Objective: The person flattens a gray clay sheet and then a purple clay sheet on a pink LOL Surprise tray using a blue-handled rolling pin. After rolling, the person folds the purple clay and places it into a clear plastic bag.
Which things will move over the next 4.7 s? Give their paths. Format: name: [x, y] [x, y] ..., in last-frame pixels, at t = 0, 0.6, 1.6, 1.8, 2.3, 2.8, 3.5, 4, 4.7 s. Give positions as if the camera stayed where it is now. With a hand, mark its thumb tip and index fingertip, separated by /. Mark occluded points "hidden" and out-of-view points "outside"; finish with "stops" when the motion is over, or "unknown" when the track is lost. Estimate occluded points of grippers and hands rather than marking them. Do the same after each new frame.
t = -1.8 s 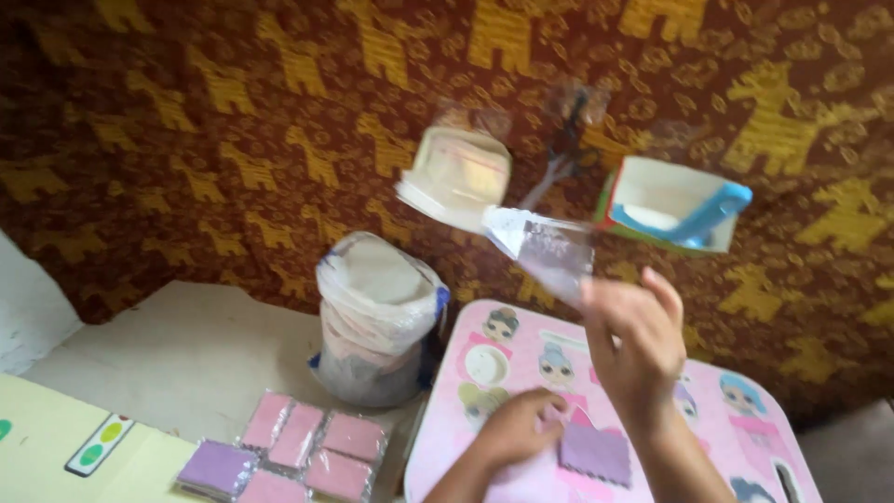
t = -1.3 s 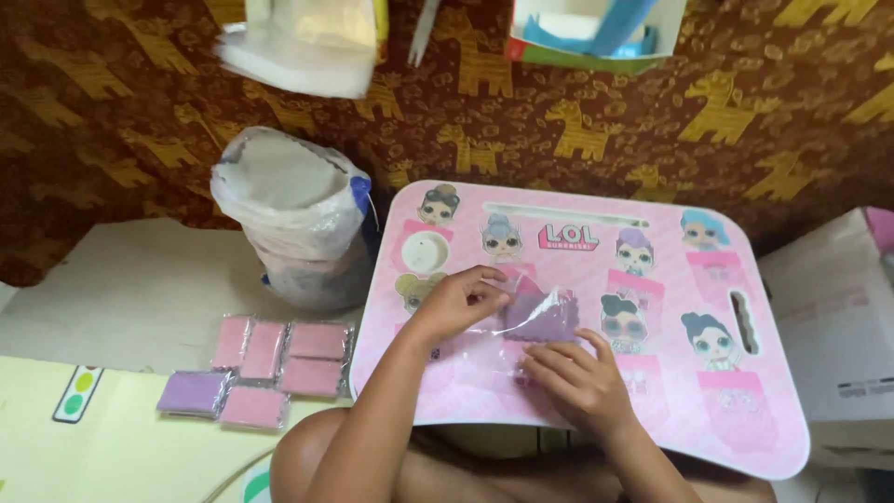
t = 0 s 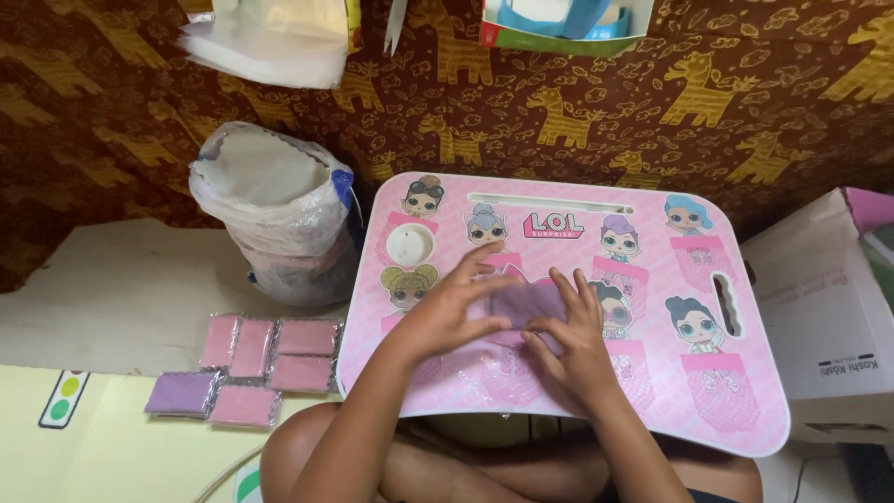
folded purple sheet: [528, 305] [530, 306] [560, 277] [520, 292] [513, 292] [527, 319] [505, 336] [541, 296] [513, 309]
small clear plastic bag: [496, 366] [495, 386] [496, 379] [495, 377] [495, 376] [489, 382] [472, 379] [497, 329] [524, 302]
left hand: [511, 327]/[521, 281] [491, 344]/[484, 339] [496, 341]/[490, 341] [498, 342]/[489, 338] [496, 343]/[489, 339] [496, 338]/[493, 331] [485, 329]/[481, 263] [433, 281]/[506, 275] [431, 289]/[502, 260]
right hand: [523, 335]/[525, 329] [575, 299]/[577, 270] [563, 290]/[577, 233] [526, 305]/[529, 254] [517, 303]/[520, 258] [533, 323]/[532, 276] [500, 357]/[499, 303] [548, 305]/[552, 262] [569, 320]/[581, 283]

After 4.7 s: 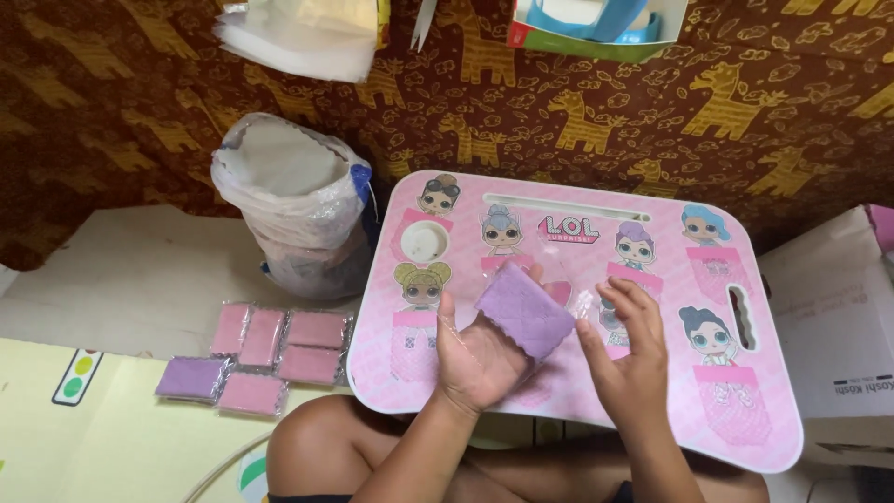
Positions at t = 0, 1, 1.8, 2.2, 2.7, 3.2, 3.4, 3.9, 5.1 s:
folded purple sheet: [525, 312] [543, 303] [528, 306] [525, 303] [536, 301] [529, 301] [527, 300] [521, 299] [527, 287]
small clear plastic bag: [538, 305] [545, 290] [533, 292] [529, 289] [540, 290] [534, 290] [532, 290] [524, 293] [528, 282]
left hand: [446, 288]/[518, 262] [510, 261]/[519, 247] [512, 276]/[512, 262] [513, 276]/[512, 257] [525, 294]/[528, 267] [518, 274]/[528, 273] [518, 272]/[528, 268] [510, 270]/[516, 254] [501, 254]/[514, 243]
right hand: [582, 325]/[596, 289] [583, 280]/[607, 231] [562, 288]/[584, 234] [562, 290]/[588, 236] [577, 281]/[608, 232] [566, 286]/[596, 234] [563, 288]/[593, 234] [564, 285]/[593, 232] [569, 276]/[566, 259]

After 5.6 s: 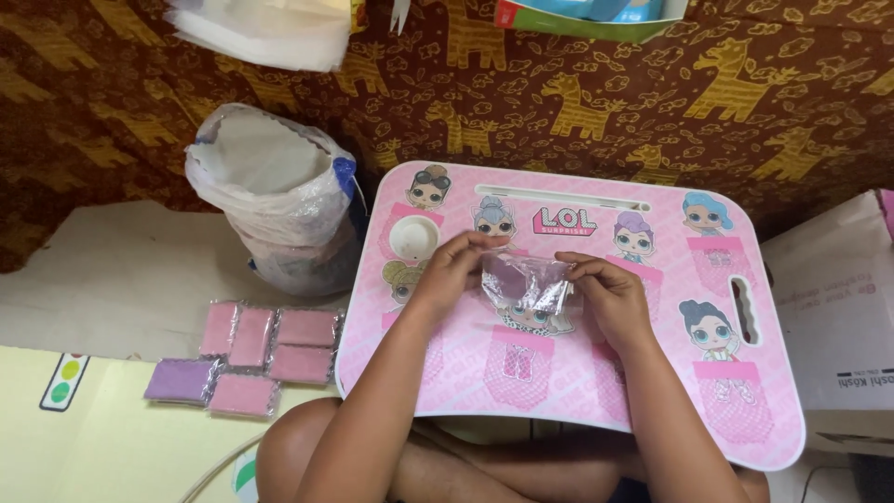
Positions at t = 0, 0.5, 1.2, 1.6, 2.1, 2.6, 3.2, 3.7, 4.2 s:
folded purple sheet: [525, 284] [530, 281] [540, 259] [516, 256] [528, 258] [530, 263] [533, 280] [539, 274] [538, 270]
small clear plastic bag: [527, 286] [531, 282] [536, 259] [516, 256] [528, 256] [530, 260] [533, 277] [540, 272] [538, 268]
left hand: [477, 250]/[497, 245] [504, 267]/[510, 252] [487, 251]/[483, 233] [507, 258]/[508, 233] [502, 252]/[501, 238] [500, 245]/[504, 241] [517, 258]/[521, 247] [511, 259]/[513, 251] [506, 254]/[505, 244]
right hand: [574, 279]/[566, 280] [598, 259]/[596, 239] [578, 267]/[581, 253] [531, 302]/[523, 302] [546, 287]/[569, 228] [558, 275]/[585, 227] [561, 273]/[564, 246] [579, 268]/[585, 240] [571, 270]/[582, 237]

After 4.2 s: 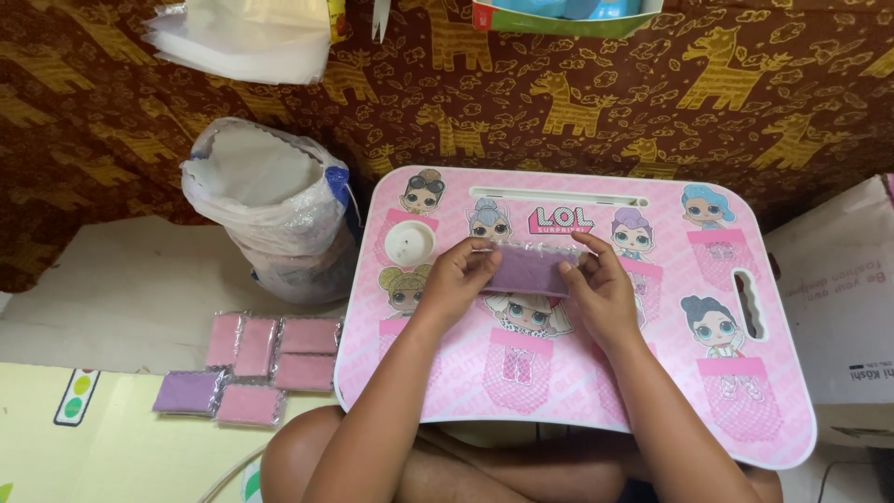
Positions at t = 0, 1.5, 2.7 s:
folded purple sheet: [531, 271] [473, 296] [198, 379]
small clear plastic bag: [531, 268] [472, 294] [197, 376]
left hand: [497, 256]/[497, 246] [439, 292]/[437, 276] [156, 391]/[161, 373]
right hand: [565, 269]/[575, 236] [514, 287]/[518, 236] [228, 354]/[212, 322]

